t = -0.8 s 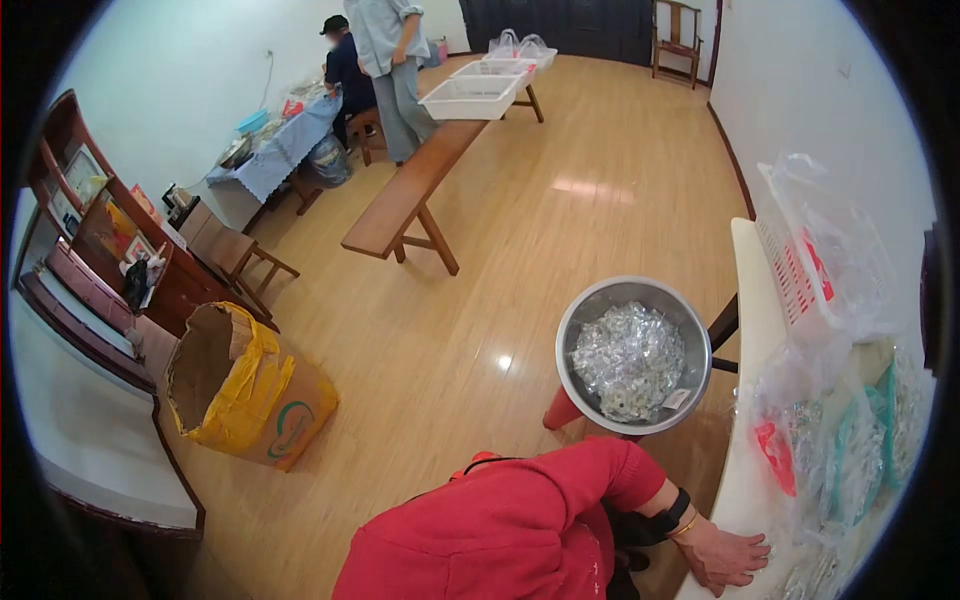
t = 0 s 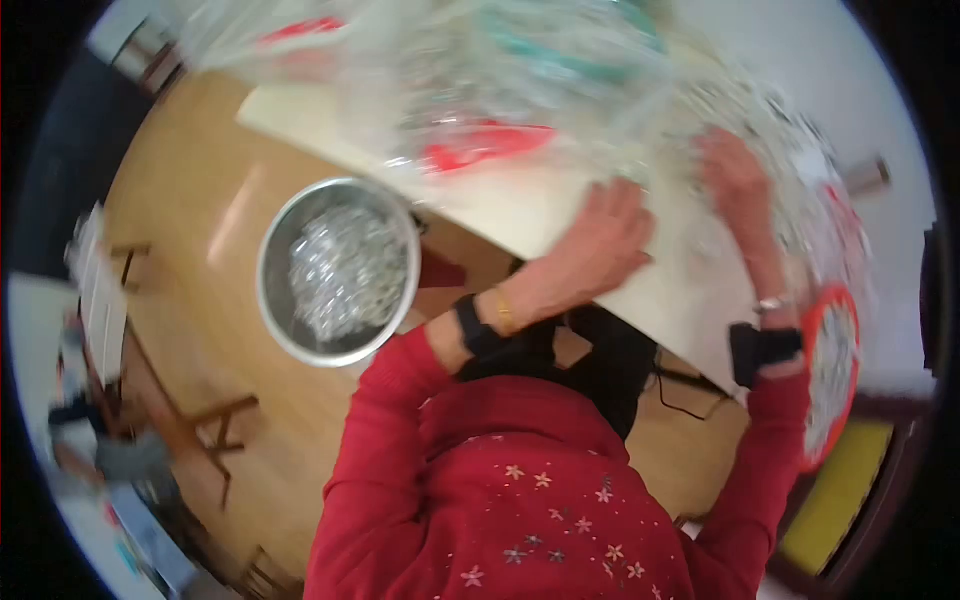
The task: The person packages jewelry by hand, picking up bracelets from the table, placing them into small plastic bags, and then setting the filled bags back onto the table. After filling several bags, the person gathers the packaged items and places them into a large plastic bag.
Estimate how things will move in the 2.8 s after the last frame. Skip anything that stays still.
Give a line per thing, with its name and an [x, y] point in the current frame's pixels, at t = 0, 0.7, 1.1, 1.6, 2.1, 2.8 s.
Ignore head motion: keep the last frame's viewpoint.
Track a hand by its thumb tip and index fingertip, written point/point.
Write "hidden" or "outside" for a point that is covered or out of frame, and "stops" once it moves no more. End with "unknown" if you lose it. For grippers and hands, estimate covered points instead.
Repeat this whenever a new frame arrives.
beaded bracelet in small clear bag: hidden [685, 209] [700, 212] [716, 215] [575, 159] hidden
left hand: [646, 259]/[643, 223] [648, 250]/[661, 221] [683, 209]/[697, 176] [708, 197]/[706, 194] [554, 151]/[558, 153] [632, 202]/[630, 176]
right hand: [697, 162]/[690, 133] [719, 268]/[727, 248] [726, 262]/[734, 246] [734, 227]/[723, 225] [706, 209]/[702, 218] [708, 218]/[703, 225]

